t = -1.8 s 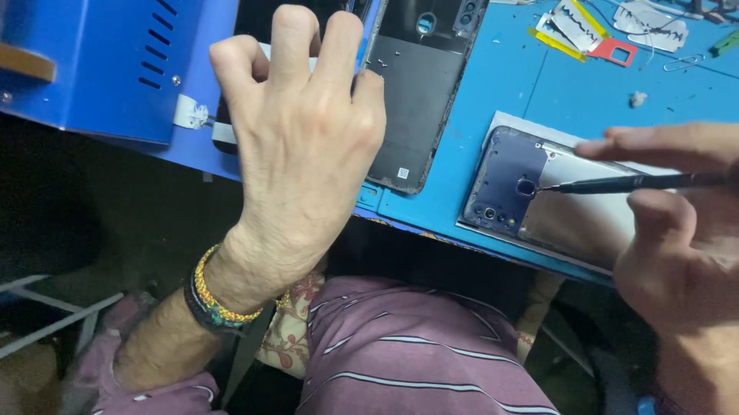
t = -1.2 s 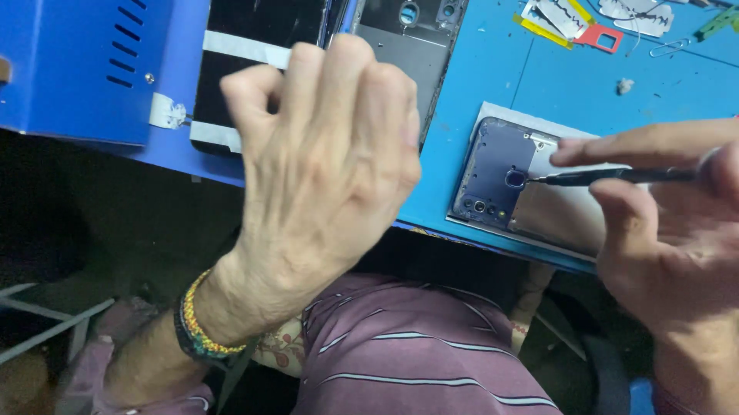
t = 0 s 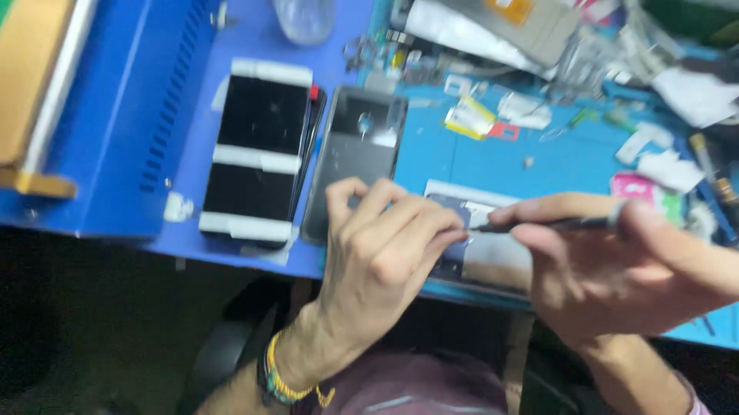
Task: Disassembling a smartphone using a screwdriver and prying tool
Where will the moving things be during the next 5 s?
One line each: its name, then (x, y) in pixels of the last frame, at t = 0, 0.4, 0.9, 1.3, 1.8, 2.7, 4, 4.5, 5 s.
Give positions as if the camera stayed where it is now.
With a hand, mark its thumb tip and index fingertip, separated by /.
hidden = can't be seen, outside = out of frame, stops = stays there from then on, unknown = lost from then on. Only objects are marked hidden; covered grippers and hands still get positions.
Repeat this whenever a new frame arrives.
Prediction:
dark precision screwdriver: (552, 226) (552, 218) (549, 232) (545, 216) (534, 214) (520, 206) stops
left hand: (468, 221)/(452, 231) (489, 230)/(476, 235) (488, 231)/(474, 234) (471, 237)/(453, 222) (482, 271)/(449, 231) (275, 151)/(289, 170) (340, 152)/(320, 157) (403, 204)/(390, 225) (420, 211)/(414, 236)
right hand: (563, 245)/(512, 228) (535, 229)/(630, 195) (513, 245)/(634, 234) (518, 209)/(595, 174) (504, 207)/(549, 165) (521, 201)/(503, 166) (512, 197)/(499, 196) (487, 190)/(510, 204) (527, 191)/(519, 206)

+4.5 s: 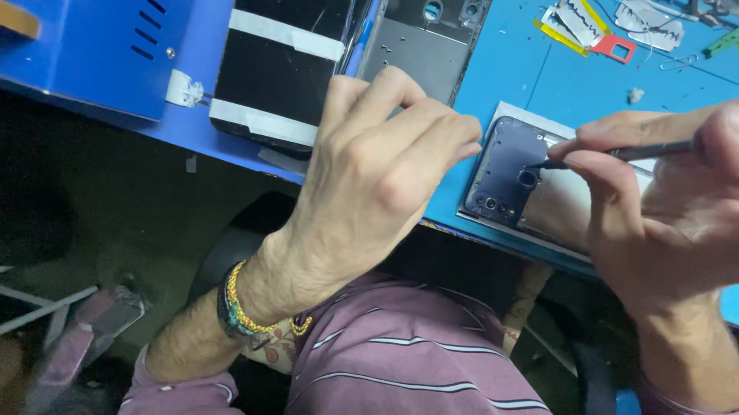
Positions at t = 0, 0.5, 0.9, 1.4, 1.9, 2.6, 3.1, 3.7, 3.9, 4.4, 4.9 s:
dark precision screwdriver: (624, 153) (631, 153) (631, 158) (599, 161) (581, 161) (587, 159) (589, 158) (582, 157) (595, 158) (634, 125) (610, 114)
left hand: (475, 125)/(459, 148) (502, 136)/(487, 168) (506, 140)/(495, 173) (498, 191)/(489, 172) (378, 48)/(414, 61) (374, 18)/(389, 58) unknown
right hand: (585, 123)/(613, 146) (655, 129)/(625, 150) (620, 125)/(622, 149) (577, 150)/(643, 120) (587, 144)/(671, 127) (552, 155)/(670, 126) (540, 154)/(669, 115) (551, 132)/(584, 151) (578, 131)/(621, 145) (677, 116)/(647, 117) (588, 96)/(667, 70)

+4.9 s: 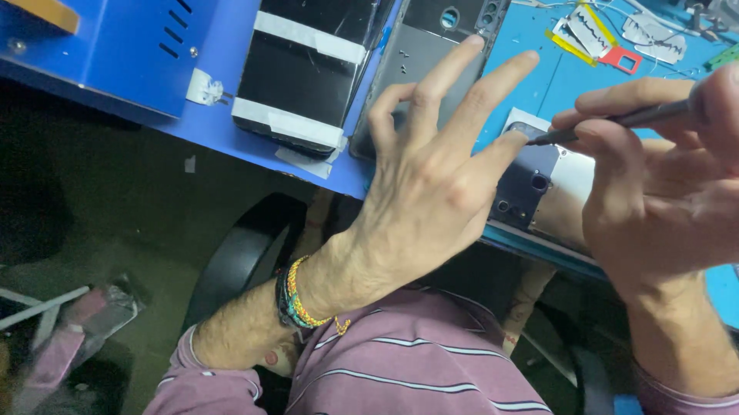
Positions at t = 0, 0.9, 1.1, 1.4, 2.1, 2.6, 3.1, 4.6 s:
dark precision screwdriver: (621, 122) (607, 126) (612, 133) (613, 129) (604, 124) (660, 116) (640, 144) (581, 174)
left hand: (485, 138)/(514, 142) (355, 33)/(367, 54) (376, 24)/(373, 58) (390, 16)/(397, 46) (451, 57)/(449, 43) (512, 102)/(519, 133) (534, 141)/(521, 156) (497, 198)/(469, 130)
right hand: (600, 105)/(678, 82) (609, 115)/(676, 80) (599, 103)/(687, 77) (610, 100)/(707, 70) (561, 106)/(697, 71) (734, 114)/(680, 112) (693, 140)/(646, 154) (599, 166)/(657, 150)

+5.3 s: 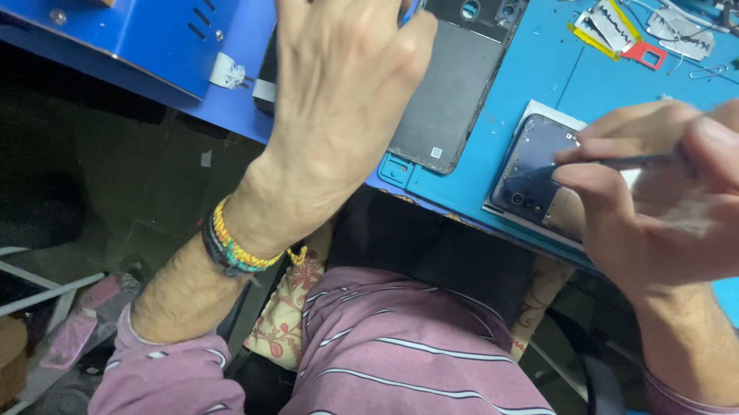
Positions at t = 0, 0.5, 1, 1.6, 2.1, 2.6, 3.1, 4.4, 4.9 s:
dark precision screwdriver: (600, 167) (597, 159) (583, 159) (590, 149) (590, 173) (589, 157) (638, 177) (636, 190) (631, 214)
left hand: (380, 31)/(396, 55) (406, 24)/(419, 65) unknown
right hand: (584, 162)/(680, 124) (601, 155)/(680, 121) (565, 180)/(668, 128) (583, 160)/(642, 126) (534, 183)/(645, 136) (549, 153)/(634, 118) (689, 171)/(645, 154) (645, 183)/(602, 161) (621, 188)/(594, 213)

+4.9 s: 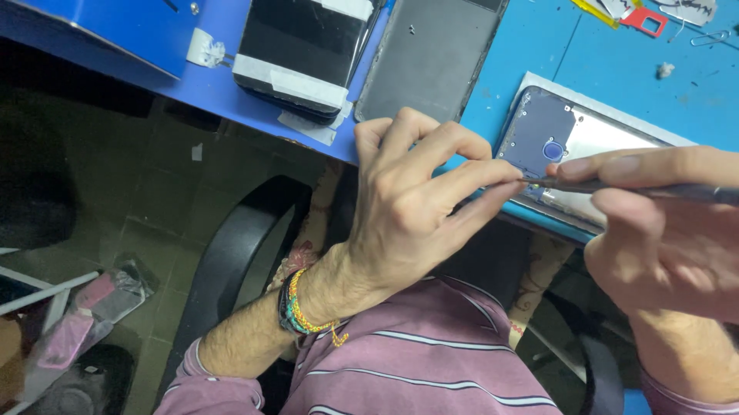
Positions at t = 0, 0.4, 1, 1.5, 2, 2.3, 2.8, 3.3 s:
dark precision screwdriver: (635, 189) (633, 189) (625, 187) (619, 185) (603, 167) (600, 173) (605, 177) (602, 170)
left hand: (523, 172)/(515, 174) (523, 170)/(511, 176) (524, 173)/(515, 161) (501, 191)/(482, 165) (497, 196)/(479, 169) (495, 204)/(488, 197) (617, 233)/(644, 208) (616, 207)/(640, 173)
right hand: (625, 162)/(596, 190) (571, 178)/(605, 178) (564, 178)/(590, 181) (565, 177)/(592, 178) (628, 180)/(684, 141) (624, 176)/(636, 156) (604, 187)/(573, 187) (582, 180)/(562, 145)

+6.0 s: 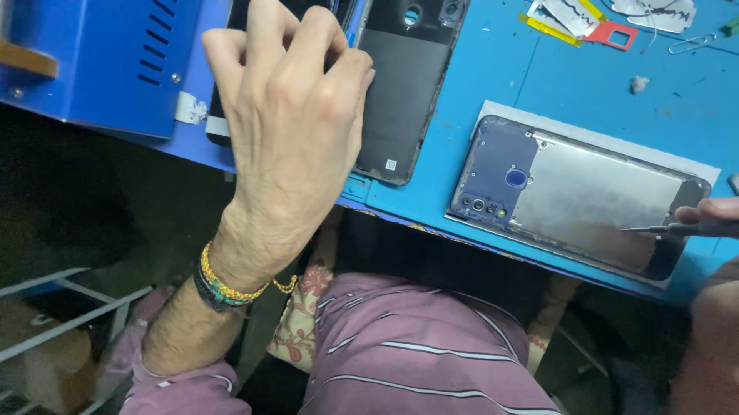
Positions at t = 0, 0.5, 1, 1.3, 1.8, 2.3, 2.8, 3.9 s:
dark precision screwdriver: hidden hidden (705, 196) (681, 161) (676, 152) (668, 104) (656, 96) (652, 107)
left hand: (344, 51)/(343, 81) (348, 44)/(355, 67) (516, 122)/(505, 134) (514, 133)/(525, 170) (552, 120)/(524, 159) (507, 112)/(517, 144) (507, 115)/(516, 139) (360, 36)/(368, 97)

